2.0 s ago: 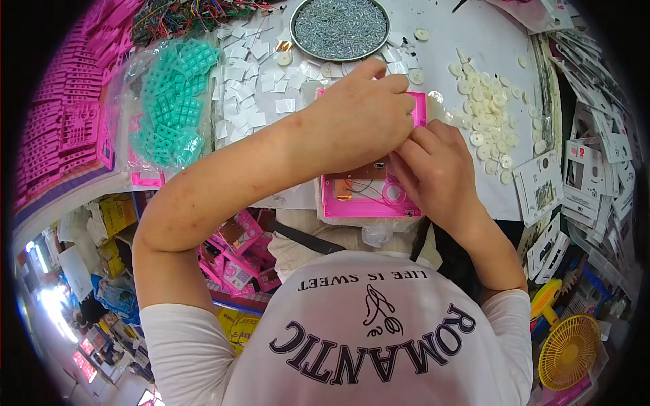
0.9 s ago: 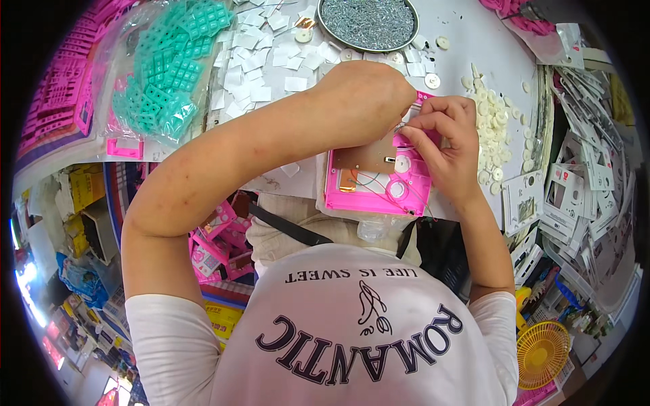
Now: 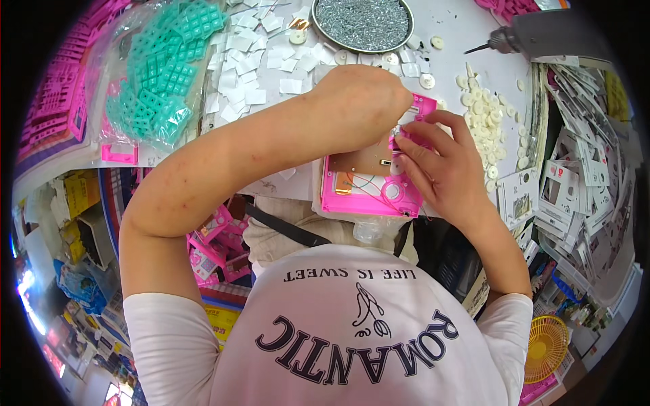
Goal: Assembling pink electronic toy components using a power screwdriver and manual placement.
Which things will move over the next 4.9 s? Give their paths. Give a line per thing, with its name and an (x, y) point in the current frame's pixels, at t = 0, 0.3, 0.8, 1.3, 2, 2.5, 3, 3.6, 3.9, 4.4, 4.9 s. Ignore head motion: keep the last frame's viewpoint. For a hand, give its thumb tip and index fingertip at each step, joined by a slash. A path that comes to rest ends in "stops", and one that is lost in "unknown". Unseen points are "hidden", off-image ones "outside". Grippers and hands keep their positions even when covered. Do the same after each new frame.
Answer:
left hand: (386, 118)/(382, 112) (393, 126)/(392, 107) (319, 148)/(324, 133) (367, 132)/(378, 113) (357, 133)/(376, 126) (360, 116)/(356, 111) (323, 129)/(319, 123) (370, 98)/(359, 82) (380, 113)/(377, 104) (367, 116)/(370, 105) (364, 111)/(362, 103)
right hand: (408, 158)/(405, 139) (403, 158)/(400, 135) (400, 157)/(399, 133) (398, 155)/(397, 129) (398, 161)/(397, 126) (404, 160)/(400, 125) (398, 163)/(397, 130) (385, 94)/(392, 85) (400, 124)/(397, 93) (413, 138)/(386, 96) (409, 131)/(372, 83)

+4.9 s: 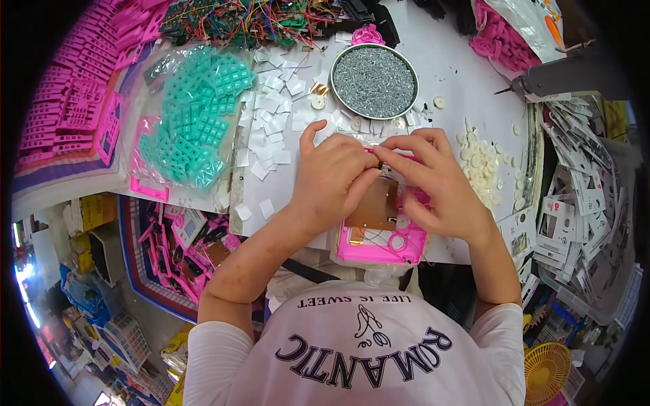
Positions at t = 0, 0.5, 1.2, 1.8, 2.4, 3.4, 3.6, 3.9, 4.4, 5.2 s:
black plastic roller module: hidden hidden (448, 197) (420, 220) (380, 188) (382, 200) (382, 199) (383, 198) (382, 200) (374, 204)
left hand: (374, 174)/(372, 167) (381, 176)/(382, 167) (369, 166)/(367, 161) (368, 173)/(370, 169) (364, 177)/(364, 173) (360, 184)/(363, 180) (358, 182)/(363, 177) (357, 179)/(360, 177) (355, 188)/(359, 178) (367, 181)/(357, 175)
right hand: (411, 191)/(380, 153) (379, 23)/(400, 5) (437, 203)/(435, 161) (422, 235)/(433, 175) (407, 218)/(416, 169) (405, 215)/(401, 177) (405, 215)/(400, 176) (405, 213)/(399, 175) (405, 214)/(398, 177) (397, 223)/(381, 190)

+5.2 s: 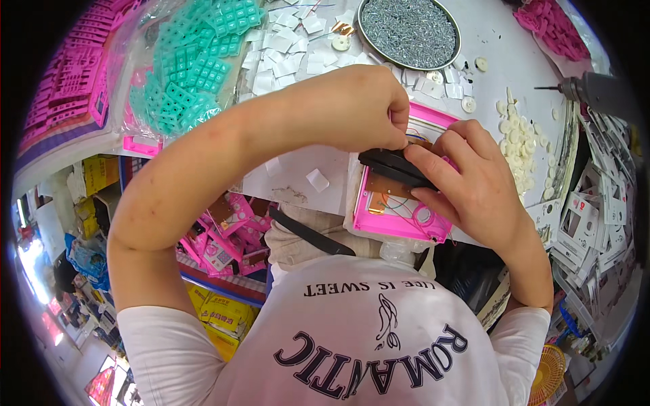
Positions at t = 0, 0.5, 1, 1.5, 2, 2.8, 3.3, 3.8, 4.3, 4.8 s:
black plastic roller module: (400, 167) (398, 170) (402, 168) (422, 174) (417, 172) (410, 165) (398, 165) (418, 161) (437, 131) (445, 128)
gray power screwdriver: (604, 93) (604, 93) (605, 144) (588, 222) (591, 206) (570, 204) (554, 214) (599, 75) stops
left hand: (396, 140)/(385, 131) (415, 48)/(406, 40) (432, 34)/(417, 31) (414, 166)/(417, 162) (397, 156)/(392, 140) (384, 183)/(398, 145) (389, 184)/(398, 151) (401, 191)/(394, 120) (405, 181)/(413, 125) (402, 151)/(408, 113)

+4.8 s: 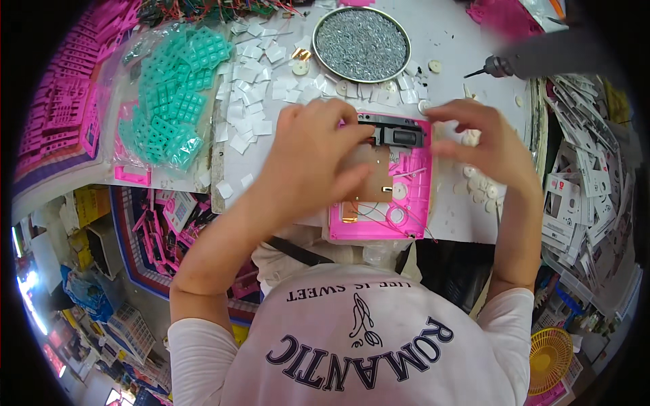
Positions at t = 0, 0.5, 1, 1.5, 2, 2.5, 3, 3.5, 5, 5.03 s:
pink toy housing with brown circuit board: (380, 177) (380, 177) (380, 177) (380, 177) (373, 180) (268, 210) (218, 226) stops
black plastic roller module: (390, 131) (391, 133) (391, 133) (405, 133) (408, 136) hidden hidden hidden hidden hidden
gray power screwdriver: (554, 55) (548, 103) (562, 160) (550, 118) (549, 55) (554, 83) stops
small round pink knob: hidden hidden hidden hidden hidden hidden (420, 175) (418, 202) (398, 189) (398, 189)
left hand: (363, 159)/(364, 123) (366, 51)/(351, 53) (406, 146)/(402, 139) (391, 152)/(394, 131) (383, 156)/(387, 128) (199, 270)/(188, 232) (430, 168)/(426, 135) (419, 197)/(412, 150) (175, 99)/(162, 62) (120, 91)/(111, 72)

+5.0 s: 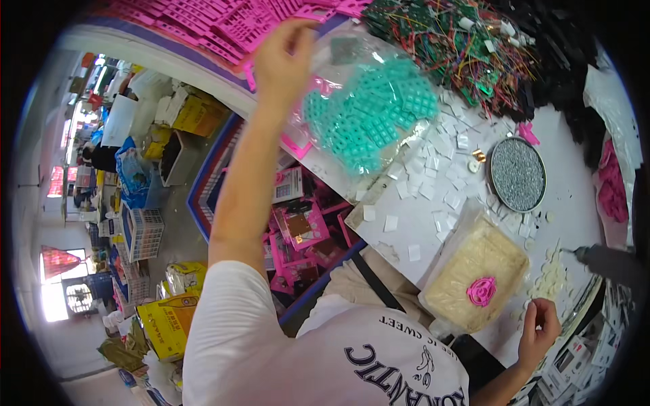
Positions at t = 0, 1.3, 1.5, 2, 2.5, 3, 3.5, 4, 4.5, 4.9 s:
pink toy housing with keypad grid: hidden (485, 268) (487, 252) (489, 290) (485, 264) (482, 261) (478, 261) (476, 262) (485, 250) (480, 217)
white printed faceplate: hidden (612, 281) (619, 318) (505, 279) (476, 247) (461, 260) (453, 262) (452, 261) (474, 253) (467, 219)
left hand: (339, 73)/(336, 49) (475, 244)/(478, 187) (477, 231)/(470, 179) (474, 272)/(490, 224) (454, 257)/(463, 170) (445, 273)/(462, 197) (441, 275)/(452, 199) (439, 273)/(448, 199) (454, 254)/(472, 193) (454, 205)/(442, 154)
right hand: (532, 302)/(533, 303) (611, 302)/(616, 295) unknown

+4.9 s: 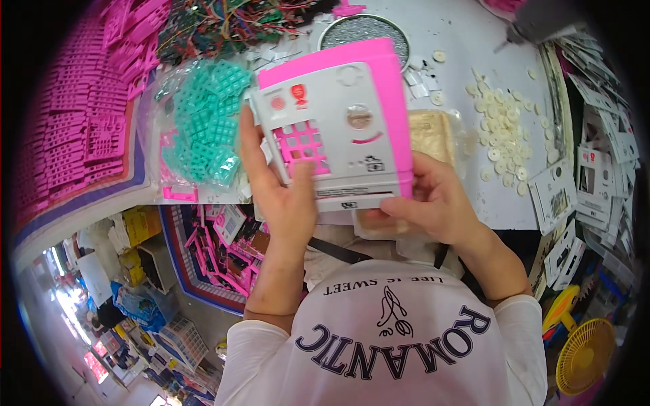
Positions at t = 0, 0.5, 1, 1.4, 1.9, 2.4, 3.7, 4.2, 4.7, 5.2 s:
pink toy housing with keypad grid: (337, 122) (362, 139) (365, 133) (381, 138) (427, 208) (396, 173) (406, 165) stops
white printed faceplate: (325, 135) (356, 152) (359, 148) (370, 151) (407, 229) (384, 206) (400, 135) stops
small white plastic gear: hidden hidden hidden hidden hidden hidden hidden (443, 193) (419, 205) (424, 184)
left hand: (296, 137)/(259, 106) (278, 112)/(301, 111) (268, 111)/(310, 125) (298, 155)/(325, 164) (356, 180)/(362, 160) (331, 186)/(360, 166) (400, 216)/(414, 194) (437, 205)/(427, 218) (413, 223)/(402, 228) (393, 206)/(396, 187)
right hand: (383, 207)/(368, 160) (407, 218)/(392, 180) (409, 206)/(399, 165) (404, 234)/(394, 187) (460, 180)/(456, 153) (433, 193)/(424, 140) (446, 98)/(446, 88) (442, 202)/(447, 191) (428, 211)/(430, 194) (431, 182)/(439, 179)

